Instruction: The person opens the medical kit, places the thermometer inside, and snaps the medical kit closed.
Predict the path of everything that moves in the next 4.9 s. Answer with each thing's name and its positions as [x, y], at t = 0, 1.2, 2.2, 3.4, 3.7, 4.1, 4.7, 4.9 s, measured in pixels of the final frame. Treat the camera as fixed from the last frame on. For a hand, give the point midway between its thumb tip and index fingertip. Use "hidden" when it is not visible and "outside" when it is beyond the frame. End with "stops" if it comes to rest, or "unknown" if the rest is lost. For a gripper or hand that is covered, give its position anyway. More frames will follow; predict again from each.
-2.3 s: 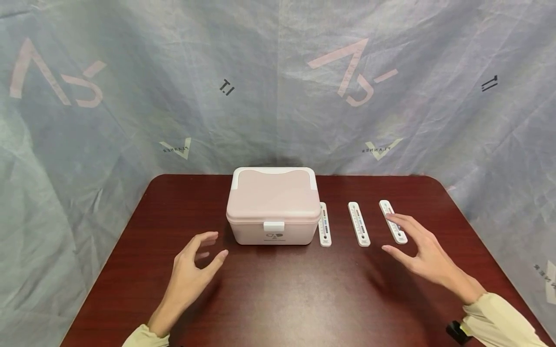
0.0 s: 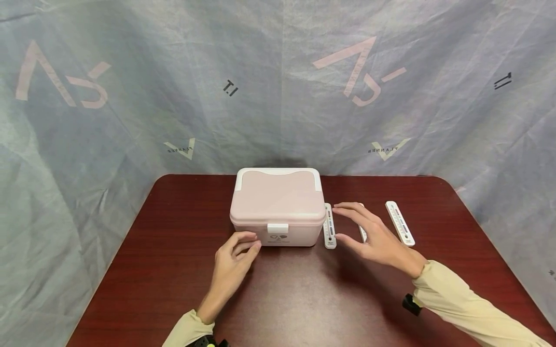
left hand: [258, 240] [271, 235] [272, 228] stops
right hand: [336, 225] [315, 218] stops

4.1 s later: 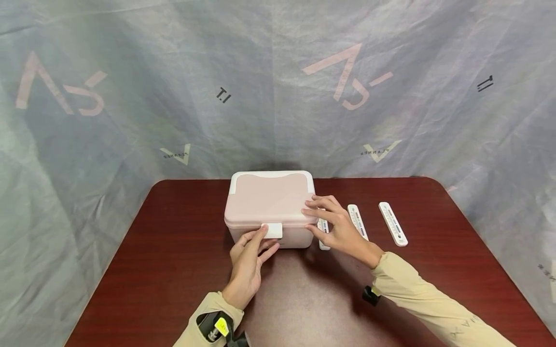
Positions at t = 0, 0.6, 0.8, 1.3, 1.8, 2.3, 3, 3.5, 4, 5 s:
left hand: [266, 229] [265, 227] [264, 226] [264, 228] [264, 231] [264, 234] [264, 237] [265, 240] [265, 241] [232, 229]

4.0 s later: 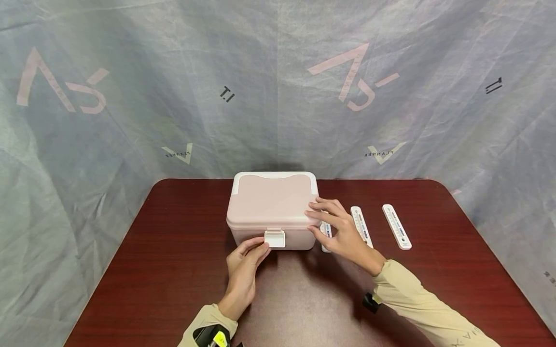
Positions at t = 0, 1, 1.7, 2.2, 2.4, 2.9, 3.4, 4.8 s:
left hand: [268, 242] [234, 231] [231, 215] [237, 219] [238, 219] [238, 219] [237, 215] [234, 201]
right hand: [309, 221] [311, 221] [315, 218] [314, 219] [314, 219] [315, 217] [315, 214] [318, 201]

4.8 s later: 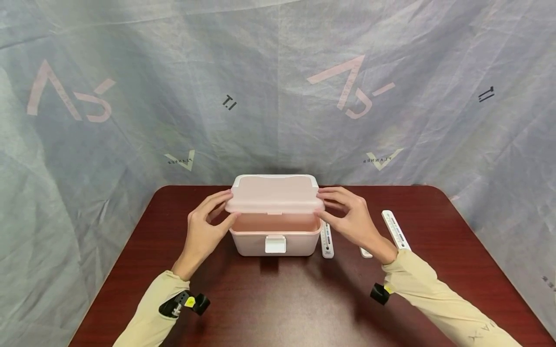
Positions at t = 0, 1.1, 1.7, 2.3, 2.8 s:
left hand: [235, 205] [235, 192] [235, 187] [235, 182] [235, 178]
right hand: [318, 205] [318, 192] [319, 186] [318, 182] [317, 178]

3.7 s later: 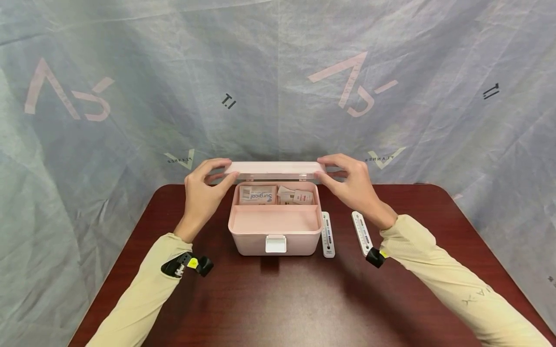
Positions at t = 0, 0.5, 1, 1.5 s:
left hand: [234, 169] [235, 165] [235, 158] [235, 154]
right hand: [318, 169] [317, 164] [316, 158] [315, 152]

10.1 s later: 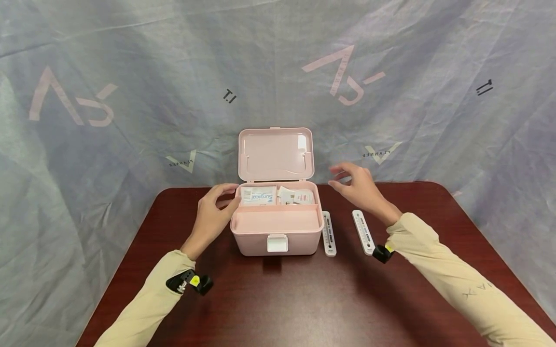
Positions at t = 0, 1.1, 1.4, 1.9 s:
left hand: [240, 192] [236, 212] [239, 216] [239, 221]
right hand: [330, 177] [331, 199] [332, 204] [332, 213]

